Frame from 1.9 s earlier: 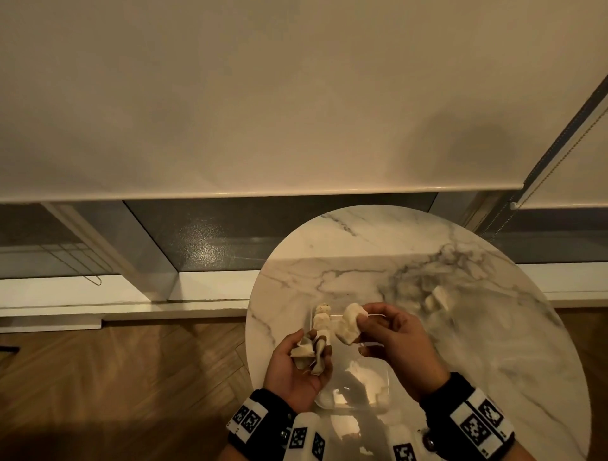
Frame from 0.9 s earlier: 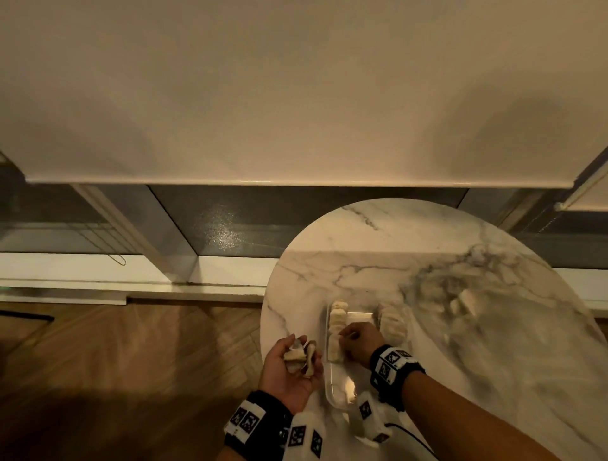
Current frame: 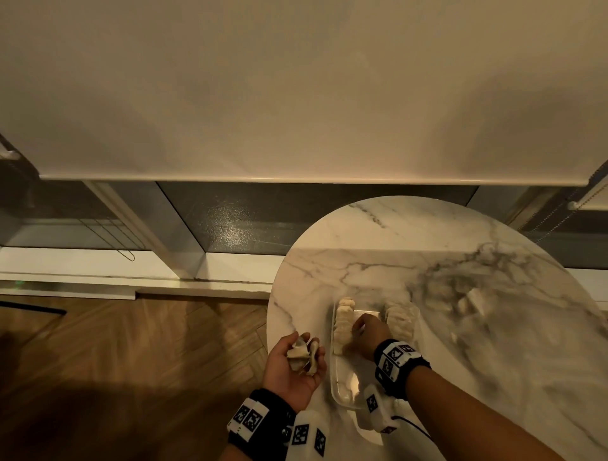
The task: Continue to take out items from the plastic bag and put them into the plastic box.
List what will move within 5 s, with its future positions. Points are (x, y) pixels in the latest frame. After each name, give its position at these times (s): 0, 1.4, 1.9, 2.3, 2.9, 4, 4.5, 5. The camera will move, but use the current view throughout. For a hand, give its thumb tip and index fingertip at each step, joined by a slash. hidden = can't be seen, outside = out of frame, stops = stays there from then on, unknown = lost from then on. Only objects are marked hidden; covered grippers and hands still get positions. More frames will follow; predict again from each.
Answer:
small bunch of white tea bags: (303, 355) (318, 354) (307, 365) (296, 368) (300, 377) (302, 374) (355, 367) (414, 384)
white tea bag: hidden (359, 338) (357, 344) (343, 354) (342, 352) (341, 351) hidden hidden
left hand: (304, 334)/(312, 339) (325, 334)/(333, 336) (313, 347)/(316, 350) (301, 350)/(299, 351) (306, 359)/(304, 361) (301, 354)/(308, 357) (351, 358)/(371, 348) (411, 371)/(406, 359)
right hand: (346, 346)/(354, 332) (364, 339)/(362, 339) (365, 348)/(352, 337) (351, 351)/(344, 348) (346, 345)/(354, 340) (349, 354)/(355, 345) (363, 383)/(370, 362) (434, 380)/(439, 386)

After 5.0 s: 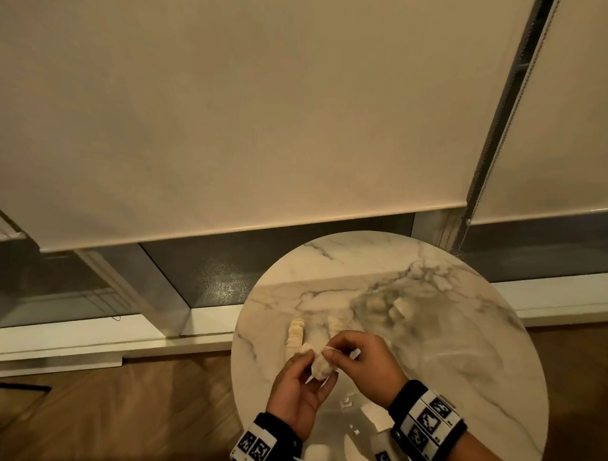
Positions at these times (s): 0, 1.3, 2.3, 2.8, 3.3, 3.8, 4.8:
white tea bag: hidden (320, 339) (292, 368) (292, 368) hidden hidden hidden
white tea bag: hidden (297, 342) (227, 364) (227, 365) (256, 354) (270, 354) (281, 368)
left hand: (315, 353)/(319, 350) (312, 339)/(318, 340) (243, 374)/(241, 369) (239, 380)/(241, 367) (272, 364)/(271, 356) (282, 360)/(279, 347) (282, 383)/(280, 372)
right hand: (325, 354)/(326, 356) (319, 335)/(317, 326) (295, 369)/(294, 368) (293, 357)/(293, 354) (267, 366)/(268, 356) (282, 357)/(283, 358) (295, 370)/(293, 369)

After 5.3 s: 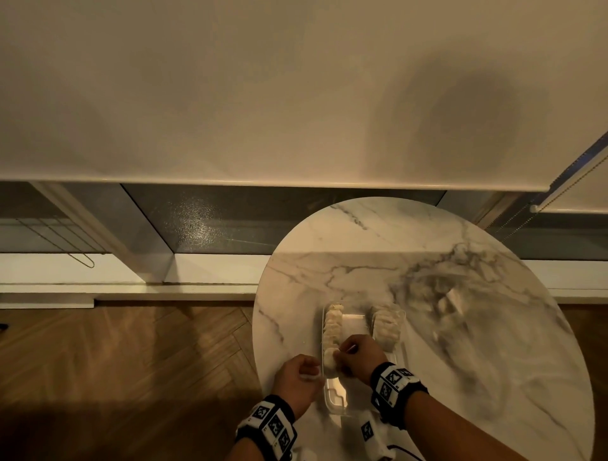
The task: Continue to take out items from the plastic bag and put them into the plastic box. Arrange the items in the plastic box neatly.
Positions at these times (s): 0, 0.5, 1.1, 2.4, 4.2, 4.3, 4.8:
left hand: (322, 381)/(319, 365) (323, 382)/(320, 366) (322, 379)/(320, 366) (599, 426)/(582, 398) (551, 376)/(557, 346) (543, 376)/(552, 346) (524, 373)/(522, 332)
right hand: (335, 356)/(340, 354) (329, 375)/(338, 360) (334, 354)/(338, 345) (590, 422)/(563, 403) (474, 311)/(467, 300) (474, 309)/(469, 297) (490, 331)/(480, 326)

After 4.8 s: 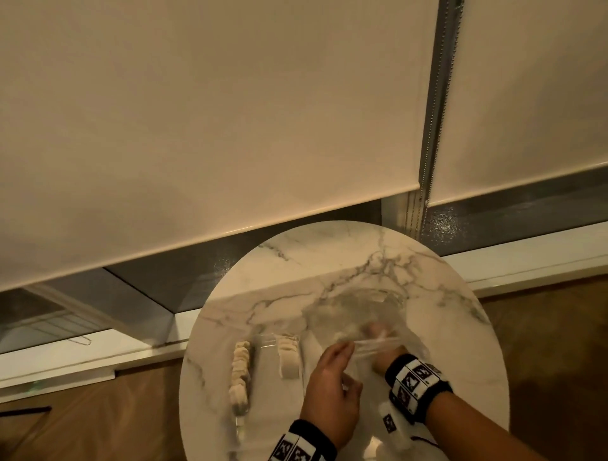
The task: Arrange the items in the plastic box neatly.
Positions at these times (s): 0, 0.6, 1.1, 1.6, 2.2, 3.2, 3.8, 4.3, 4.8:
large bunch of white tea bags: (372, 331) (369, 354) (299, 368) (186, 388) (216, 387) (263, 413) (283, 402) (292, 379) (296, 391)
white tea bag: hidden hidden hidden hidden hidden hidden hidden (248, 409) (231, 415)
left hand: (358, 381)/(357, 340) (357, 405)/(364, 375) (309, 360)/(355, 384) (240, 395)/(253, 394) (220, 407)/(222, 411) (229, 358)/(240, 375) (273, 398)/(260, 401) (256, 405)/(253, 410) (231, 409)/(231, 408)
right hand: (362, 342)/(361, 337) (369, 373)/(373, 370) (296, 385)/(287, 373) (182, 403)/(177, 392) (209, 398)/(212, 389) (248, 392)/(243, 393) (270, 386)/(261, 382) (285, 385)/(280, 382) (290, 395)/(287, 398)

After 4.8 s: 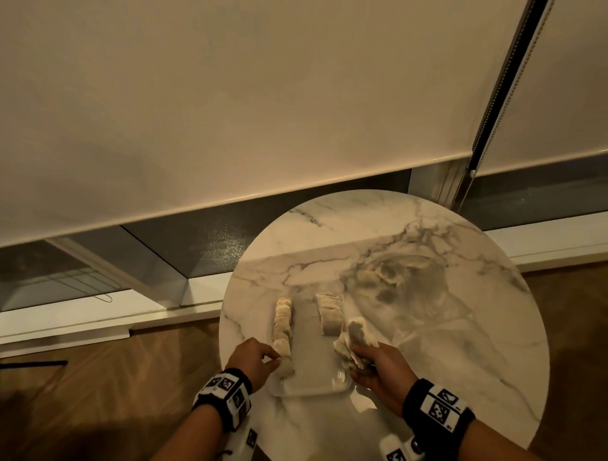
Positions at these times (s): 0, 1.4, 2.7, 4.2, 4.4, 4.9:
large bunch of white tea bags: (356, 342) (329, 348) (347, 341) (356, 347) stops
white tea bag: (283, 364) hidden (278, 347) hidden hidden hidden
white tea bag: hidden hidden (281, 369) (282, 361) (282, 360) (281, 354)
left hand: (282, 359)/(280, 358) (310, 331)/(313, 334) (286, 366)/(283, 367) (306, 379)/(293, 385) (306, 376)/(298, 366) (309, 374)/(294, 360)
right hand: (350, 345)/(347, 348) (324, 357)/(319, 358) (347, 340)/(337, 334) (356, 347)/(345, 342) stops

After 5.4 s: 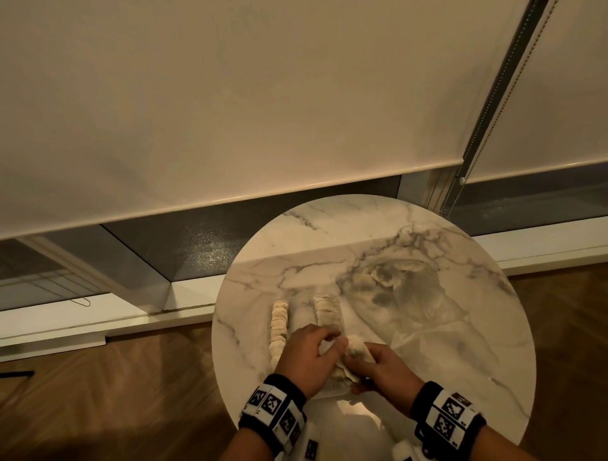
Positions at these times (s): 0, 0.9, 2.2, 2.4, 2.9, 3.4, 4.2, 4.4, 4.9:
white tea bag: hidden (298, 334) (278, 356) (277, 368) stops
left hand: (345, 338)/(343, 334) (288, 333)/(292, 331) (299, 374)/(292, 362) (300, 387)/(291, 373) (305, 388)/(291, 369) (306, 387)/(300, 371) (336, 370)/(344, 350) stops
right hand: (343, 358)/(339, 363) (350, 359)/(350, 366) (355, 356)/(354, 362) (353, 356)/(353, 363) (347, 357)/(350, 366) (349, 360)/(349, 368) (348, 360)/(343, 364) stops

